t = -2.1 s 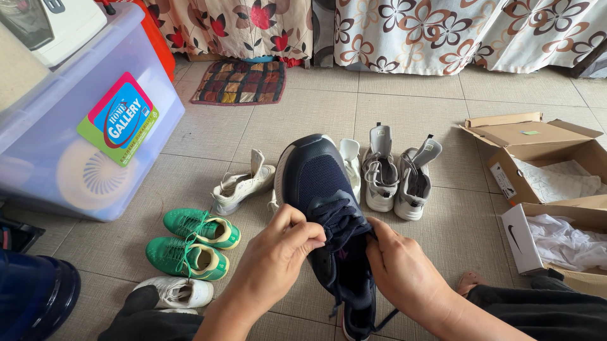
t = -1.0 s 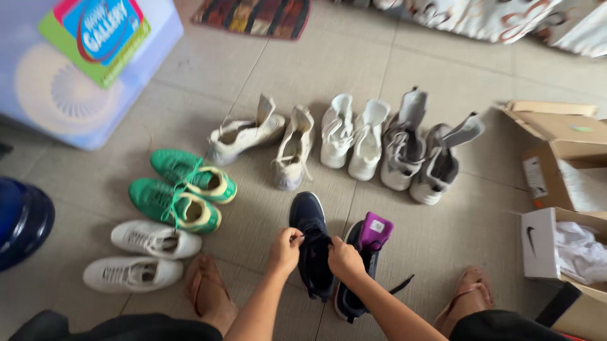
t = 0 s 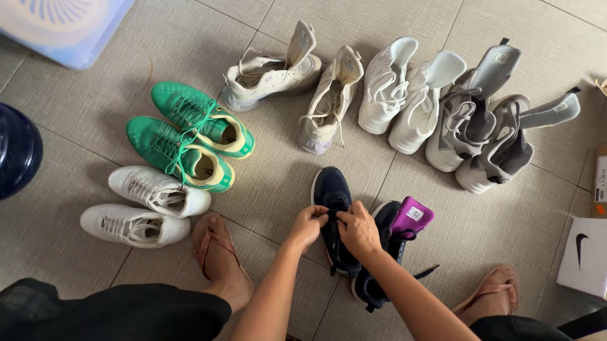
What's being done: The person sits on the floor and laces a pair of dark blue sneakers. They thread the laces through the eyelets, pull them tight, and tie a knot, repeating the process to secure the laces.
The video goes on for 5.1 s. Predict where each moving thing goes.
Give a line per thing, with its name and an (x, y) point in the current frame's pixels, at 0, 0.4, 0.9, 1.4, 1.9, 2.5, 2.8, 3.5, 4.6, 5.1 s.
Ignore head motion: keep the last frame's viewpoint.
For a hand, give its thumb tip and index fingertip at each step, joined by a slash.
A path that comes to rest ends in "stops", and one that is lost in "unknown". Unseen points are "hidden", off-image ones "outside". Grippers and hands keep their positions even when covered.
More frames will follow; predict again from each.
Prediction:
dark blue sneaker: (335, 218) (333, 220) (333, 218) (335, 220) (335, 224) (334, 223) (336, 222) (379, 192) (340, 246) (338, 232)
dark blue shoelace: (334, 208) (331, 210) (329, 209) (332, 208) (333, 213) (334, 212) (336, 212) (388, 209) (333, 246) (332, 228)
left hand: (326, 215)/(328, 215) (328, 216)/(326, 214) (325, 216)/(330, 215) (329, 216)/(324, 217) (322, 226)/(321, 219) (328, 236)/(315, 216) (324, 231)/(321, 215) (353, 237)/(349, 217) (321, 252)/(309, 236) (343, 231)/(344, 231)
right hand: (339, 221)/(338, 215) (339, 222)/(337, 213) (335, 223)/(337, 216) (337, 224)/(336, 223) (337, 223)/(340, 224) (340, 228)/(345, 228) (340, 232)/(344, 230) (391, 236)/(389, 227) (336, 300)/(340, 309) (358, 253)/(356, 247)

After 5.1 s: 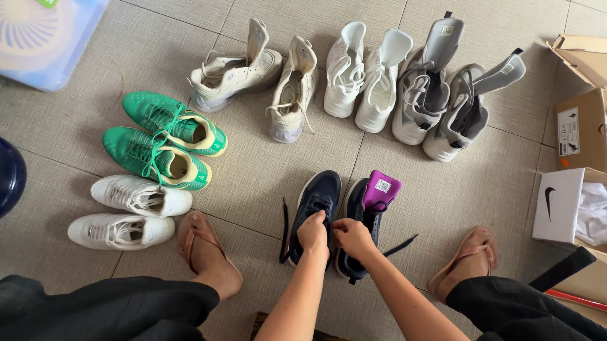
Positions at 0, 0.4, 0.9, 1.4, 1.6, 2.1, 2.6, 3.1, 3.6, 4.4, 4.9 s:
dark blue sneaker: (316, 214) (312, 215) (311, 227) (314, 238) (316, 232) (309, 232) (315, 237) (317, 217) (313, 219) (328, 214) (330, 210)
dark blue shoelace: (313, 208) (313, 208) (313, 208) (313, 208) (313, 208) (313, 208) (313, 208) (313, 208) (314, 220) (296, 233) (304, 213)
left hand: (320, 213)/(322, 213) (325, 217)/(316, 212) (327, 233)/(318, 224) (310, 241)/(307, 232) (312, 241)/(310, 240) (315, 243)/(309, 233) (298, 231)/(303, 235) (322, 239)/(317, 235) (309, 251)/(312, 252) (291, 225)/(274, 222) (314, 217)/(308, 222)
right hand: (336, 232)/(335, 226) (337, 219)/(337, 216) (363, 193)/(353, 191) (479, 191)/(424, 177) (508, 220)/(438, 180) (152, 242)/(180, 216) (383, 228)/(385, 227) (323, 236)/(339, 235) (331, 231)/(339, 235) (319, 239)/(321, 241) (315, 238)/(318, 246)

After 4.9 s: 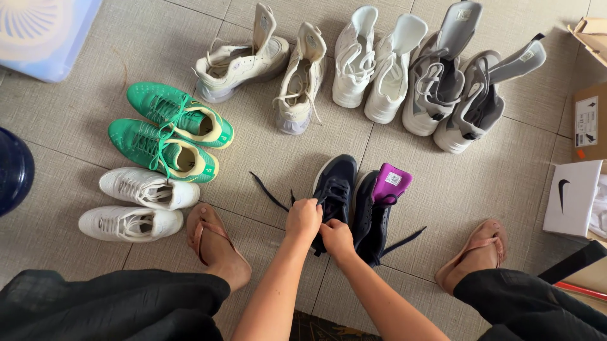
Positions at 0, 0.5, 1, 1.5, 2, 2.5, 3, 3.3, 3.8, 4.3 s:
dark blue shoelace: (308, 202) (326, 223) (339, 232) (351, 254) (340, 233) (350, 237) (347, 225) (355, 233) (341, 219) (338, 212)
left hand: (318, 206)/(312, 210) (331, 219)/(313, 228) (321, 233)/(317, 241) (262, 232)/(252, 237) (226, 220)/(216, 199) (238, 219)/(230, 214) (251, 229)/(238, 213) (308, 234)/(307, 237) (349, 233)/(341, 224) (344, 230)/(340, 219)
right hand: (319, 226)/(321, 234) (330, 235)/(327, 239) (357, 252)/(357, 260) (455, 287)/(465, 296) (463, 288)/(471, 278) (480, 297)/(474, 295) (464, 286)/(461, 288) (435, 296)/(442, 313) (398, 224)/(393, 216) (357, 216)/(359, 213)

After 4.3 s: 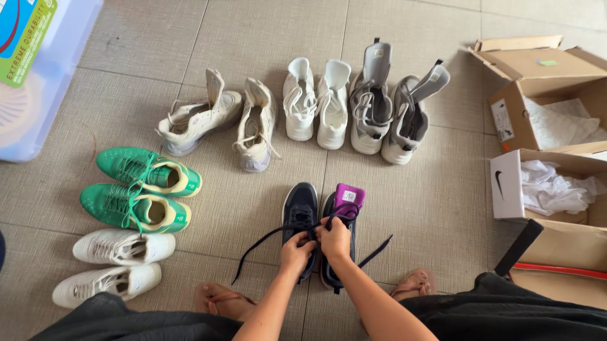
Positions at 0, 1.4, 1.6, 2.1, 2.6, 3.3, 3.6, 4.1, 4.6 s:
dark blue sneaker: (300, 227) (300, 195) (307, 177) (318, 175) (311, 182) (322, 189) (307, 202) (299, 212) (301, 218)
dark blue shoelace: (302, 226) (306, 200) (330, 225) (270, 268) (329, 229) (260, 250) (308, 247) (309, 258) (298, 268)
left hand: (313, 244)/(309, 235) (304, 229)/(305, 236) (286, 287)/(283, 296) outside (324, 250)/(306, 240) (20, 327)/(61, 333) (252, 263)/(254, 247) (308, 270)/(305, 261) (318, 302)/(295, 279)
right hand: (321, 229)/(323, 225) (325, 219)/(332, 220) (340, 212)/(345, 207) (362, 225)/(365, 212) (364, 247)/(369, 229) (373, 234)/(370, 223) (354, 242)/(354, 238) (348, 256)/(346, 246) (345, 267)/(344, 254)

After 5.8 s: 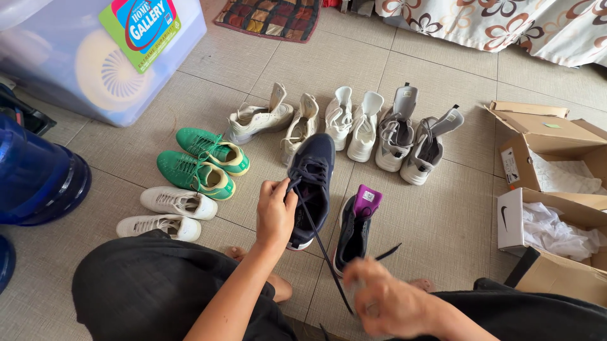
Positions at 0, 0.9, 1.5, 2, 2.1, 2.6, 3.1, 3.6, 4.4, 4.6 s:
dark blue sneaker: (308, 189) (335, 192) (342, 195) (339, 200) (338, 200) (330, 201) (332, 191) (328, 200) (310, 223) (310, 223)
dark blue shoelace: (313, 223) (328, 204) (329, 203) (331, 205) (331, 205) (330, 204) (331, 189) (324, 209) (323, 217) (317, 215)
left hand: (293, 190)/(288, 178) (316, 201)/(318, 189) (317, 202)/(318, 194) (324, 204)/(324, 200) (323, 204)/(323, 199) (322, 206)/(313, 195) (312, 201)/(303, 185) (310, 208)/(307, 193) (302, 230)/(294, 237) (278, 221)/(274, 227)
right hand: (360, 319)/(364, 313) (334, 196)/(335, 200) (335, 198)/(341, 202) (331, 198)/(334, 198) (332, 199)/(332, 197) (324, 187)/(327, 185) (323, 210)/(323, 211) (332, 232)/(328, 240) (357, 218)/(356, 227) (364, 211)/(364, 219)

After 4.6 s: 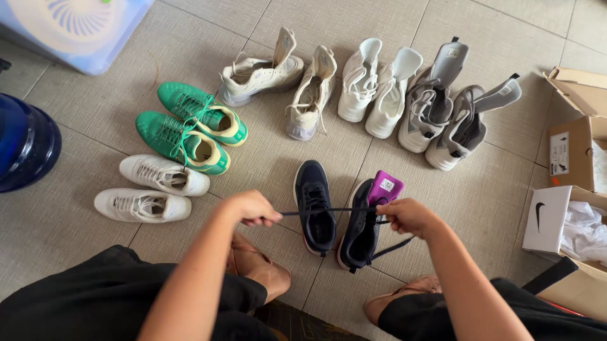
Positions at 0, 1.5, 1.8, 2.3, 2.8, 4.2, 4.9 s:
dark blue shoelace: (324, 210) (314, 199) (313, 198) (311, 198) (310, 195) (313, 197) (316, 231)
left hand: (278, 217)/(273, 222) (296, 207)/(295, 204) (298, 208)/(293, 204) (298, 207)/(295, 202) (300, 206)/(296, 203) (302, 214)/(287, 198) (300, 220)/(295, 208)
right hand: (379, 209)/(378, 217) (335, 202)/(337, 199) (334, 202)/(337, 198) (331, 202)/(337, 197) (327, 204)/(336, 200) (308, 214)/(309, 213) (351, 283)/(352, 285)

